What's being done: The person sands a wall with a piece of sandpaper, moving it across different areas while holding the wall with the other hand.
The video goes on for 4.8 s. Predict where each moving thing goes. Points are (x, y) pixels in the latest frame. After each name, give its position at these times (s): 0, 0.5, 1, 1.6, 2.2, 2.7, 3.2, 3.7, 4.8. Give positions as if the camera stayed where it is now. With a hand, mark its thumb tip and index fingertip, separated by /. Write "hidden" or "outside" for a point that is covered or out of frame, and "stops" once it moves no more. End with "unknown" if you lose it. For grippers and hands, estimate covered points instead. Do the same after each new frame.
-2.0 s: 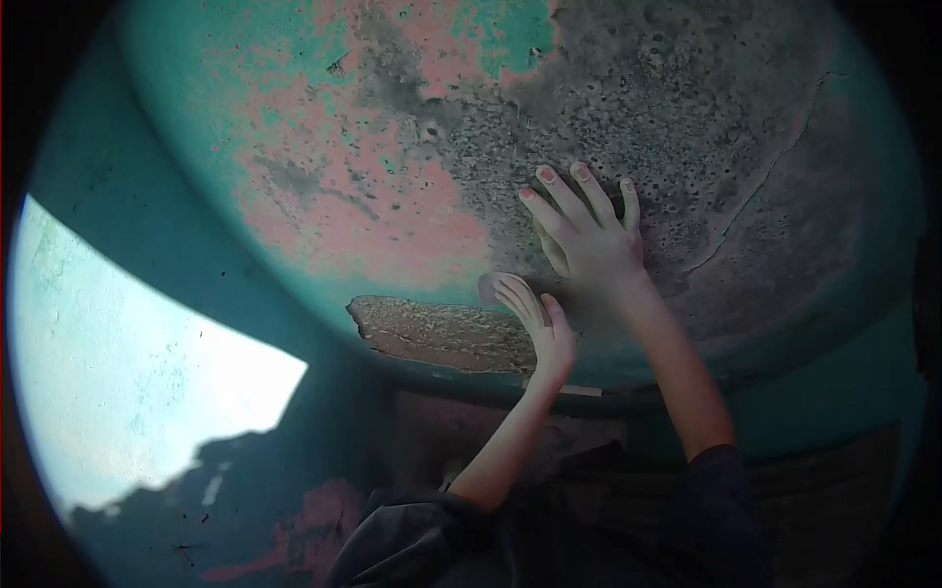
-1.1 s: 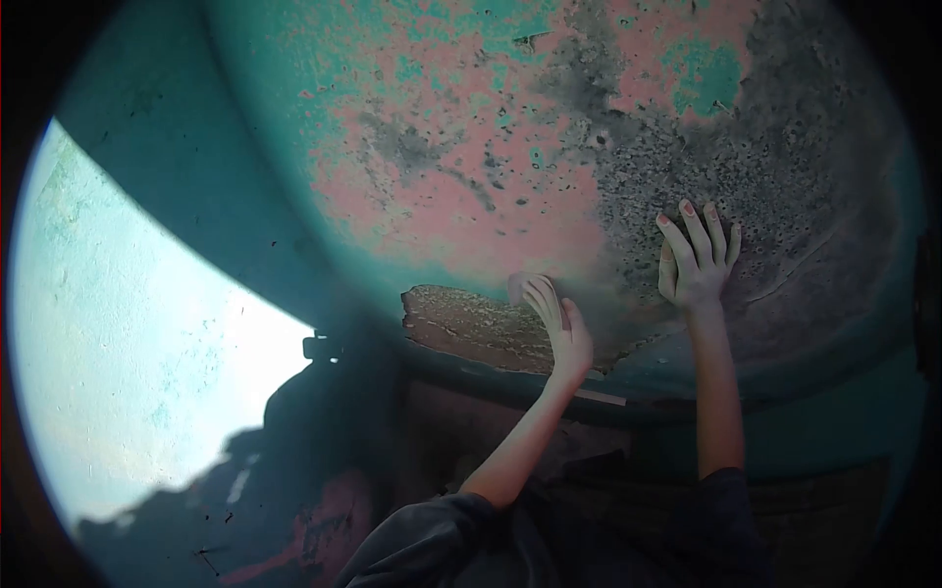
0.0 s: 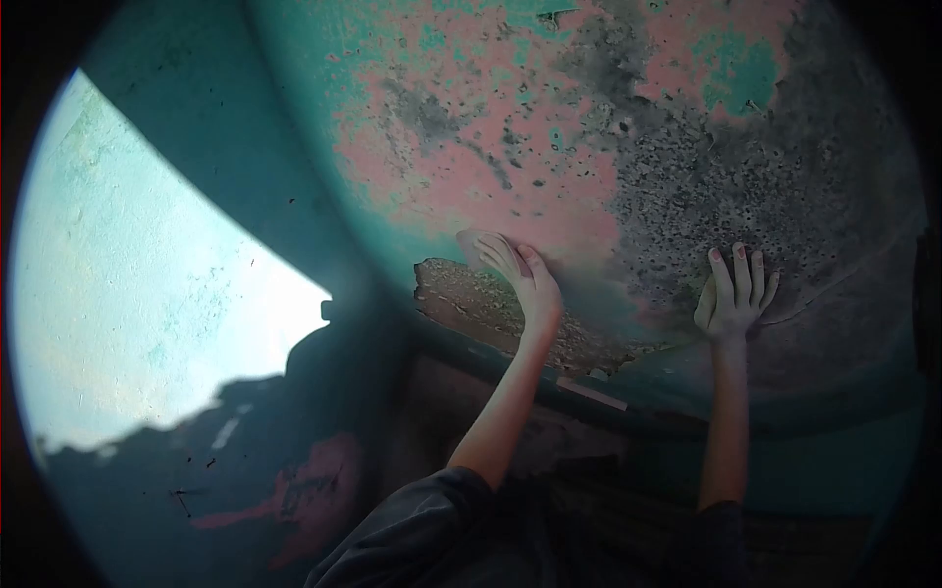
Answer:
sheet of sandpaper: (480, 248) (540, 264) (578, 279) (598, 295) (501, 251) (532, 264) (611, 310) (609, 304) (528, 262)
left hand: (528, 246)/(486, 236) (591, 270)/(547, 251) (638, 292)/(596, 268) (650, 312)/(614, 282) (575, 260)/(536, 246) (583, 265)/(542, 251) (656, 327)/(627, 296) (645, 318)/(614, 289) (582, 267)/(552, 251)

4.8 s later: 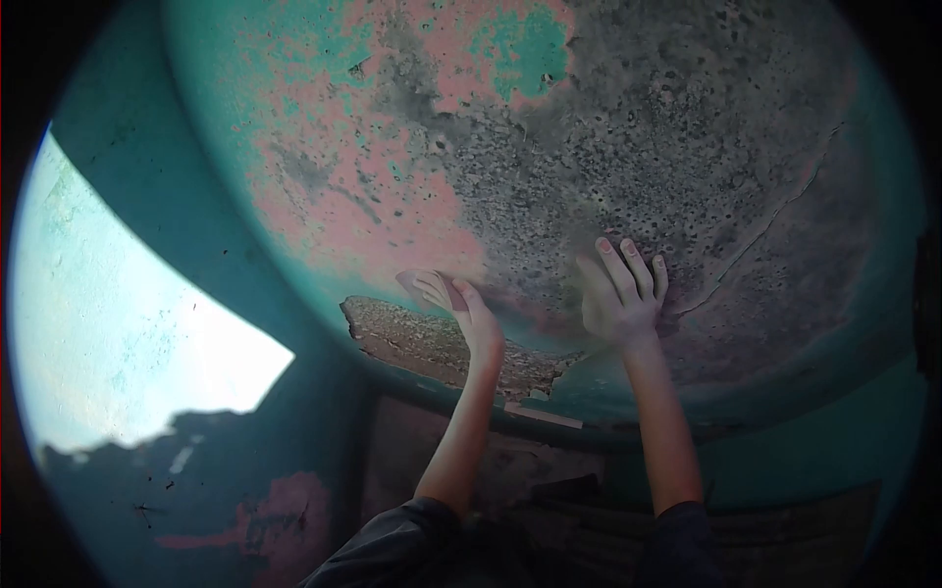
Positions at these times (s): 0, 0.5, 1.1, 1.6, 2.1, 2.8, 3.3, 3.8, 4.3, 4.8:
sheet of sandpaper: (422, 288) (453, 274) (506, 301) (512, 316) (566, 336) (583, 317) (638, 328) (657, 347) (673, 343) (672, 351)
left hand: (471, 286)/(449, 276) (498, 290)/(460, 261) (517, 338)/(529, 291) (487, 328)/(490, 309) (513, 365)/(523, 327) (487, 275)/(458, 212) (489, 277)/(462, 222) (492, 269)/(453, 214) (570, 302)/(529, 240) (642, 303)/(615, 246)
right hand: (592, 283)/(583, 258) (595, 284)/(583, 258) (539, 335)/(545, 311) (529, 353)/(538, 330) (532, 339)/(582, 316) (534, 307)/(587, 298) (595, 300)/(649, 306) (627, 331)/(666, 331) (636, 332)/(680, 325) (642, 358)/(679, 333)

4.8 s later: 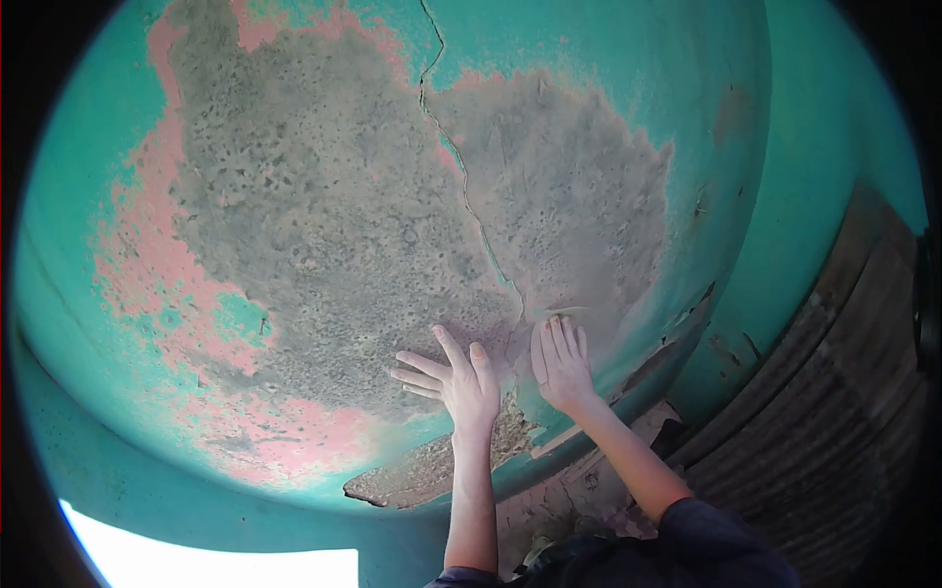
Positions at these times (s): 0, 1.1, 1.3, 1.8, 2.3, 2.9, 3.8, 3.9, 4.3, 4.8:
sheet of sandpaper: (556, 335) (527, 269) (530, 295) (505, 298) (378, 277) (355, 316) (199, 201) (177, 177) (175, 199) hidden
right hand: (542, 361)/(546, 320) (505, 312)/(506, 249) (511, 329)/(515, 279) (484, 332)/(479, 276) (377, 325)/(337, 270) (356, 354)/(315, 303) (221, 264)/(169, 215) (198, 238)/(147, 188) (193, 258)/(150, 207) unknown

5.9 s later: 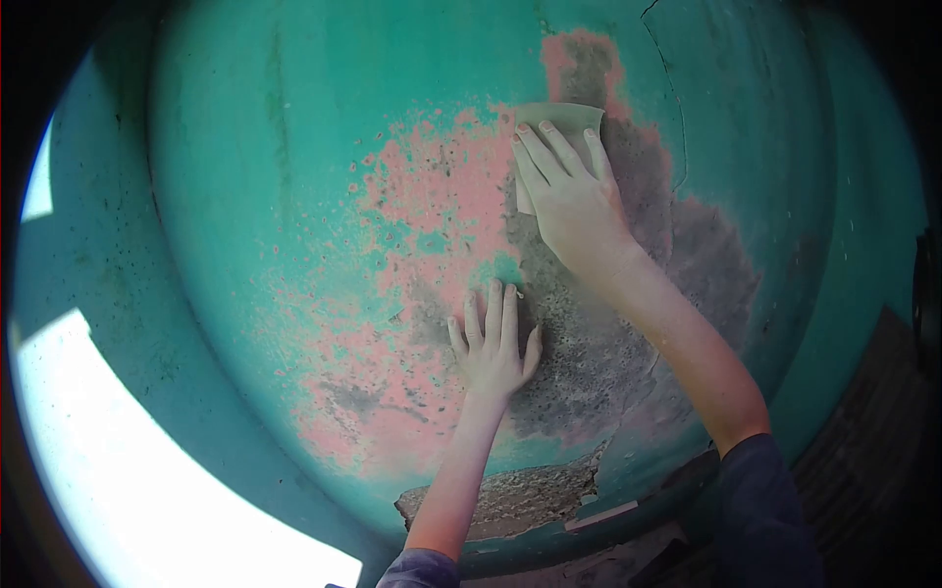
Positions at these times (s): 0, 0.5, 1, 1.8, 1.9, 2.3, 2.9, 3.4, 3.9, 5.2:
sheet of sandpaper: (558, 153) (568, 168) (561, 144) (580, 180) (574, 145) (560, 132) (578, 182) (564, 140) (567, 140) (603, 151)
right hand: (545, 194)/(527, 147) (550, 201)/(534, 155) (547, 183)/(529, 136) (562, 212)/(547, 164) (561, 185)/(543, 136) (551, 172)/(529, 124) (561, 214)/(543, 169) (548, 183)/(531, 135) (551, 179)/(532, 128) (606, 186)/(571, 147)

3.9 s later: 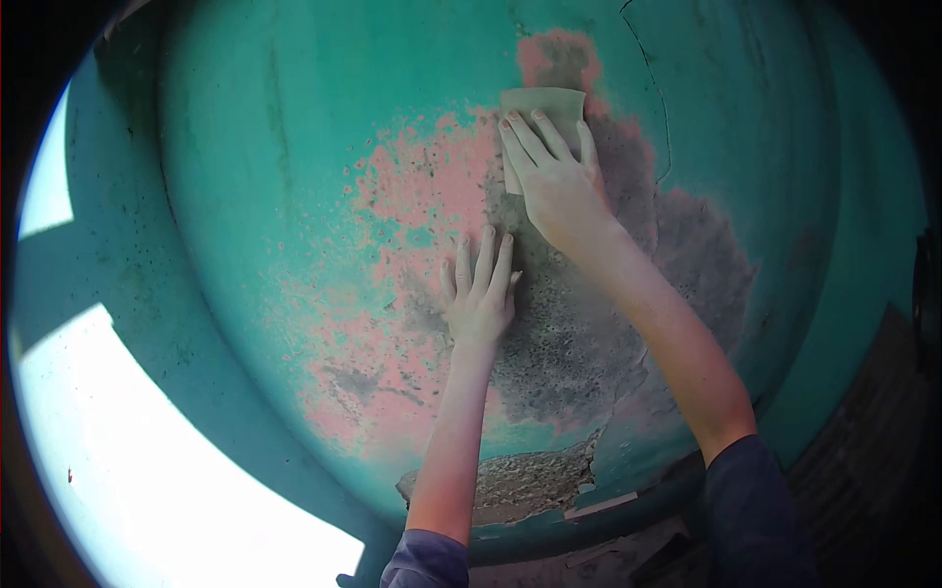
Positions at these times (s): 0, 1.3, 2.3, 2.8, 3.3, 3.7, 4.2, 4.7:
sheet of sandpaper: (542, 138) (577, 147) (538, 117) (540, 125) (563, 155) (562, 160) (580, 99) (556, 138)
left hand: (512, 274)/(505, 238) (508, 268)/(514, 226) (568, 278)/(558, 238) (563, 282)/(557, 242) (561, 285)/(558, 244) (560, 287)/(557, 245) (501, 293)/(497, 256) (496, 291)/(486, 250)
right hand: (527, 176)/(507, 128) (581, 180)/(545, 145) (548, 155)/(511, 120) (540, 163)/(509, 128) (558, 189)/(531, 150) (551, 189)/(528, 146) (558, 128)/(551, 80) (534, 178)/(520, 132)

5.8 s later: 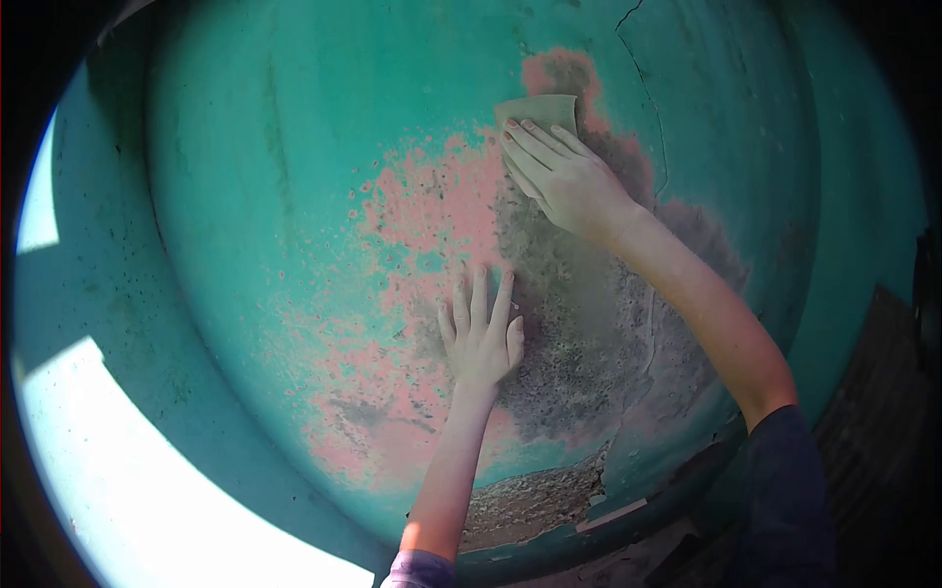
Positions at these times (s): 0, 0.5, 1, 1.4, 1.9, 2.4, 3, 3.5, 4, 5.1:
sheet of sandpaper: (539, 143) (557, 158) (570, 168) (571, 170) (556, 154) (564, 194) (538, 193) (532, 167) (537, 189) (643, 328)
left hand: (514, 315)/(505, 275) (524, 314)/(507, 274) (535, 330)/(494, 293) (537, 338)/(495, 298) (536, 338)/(498, 299) (530, 341)/(501, 301) (519, 323)/(500, 279) (515, 329)/(501, 285) (515, 329)/(500, 286) (558, 403)/(513, 372)
right hand: (533, 177)/(507, 139) (562, 191)/(531, 156) (574, 202)/(546, 168) (572, 200)/(544, 162) (557, 189)/(527, 150) (560, 220)/(535, 177) (525, 230)/(506, 183) (518, 210)/(505, 161) (522, 226)/(507, 177) (631, 338)/(640, 301)

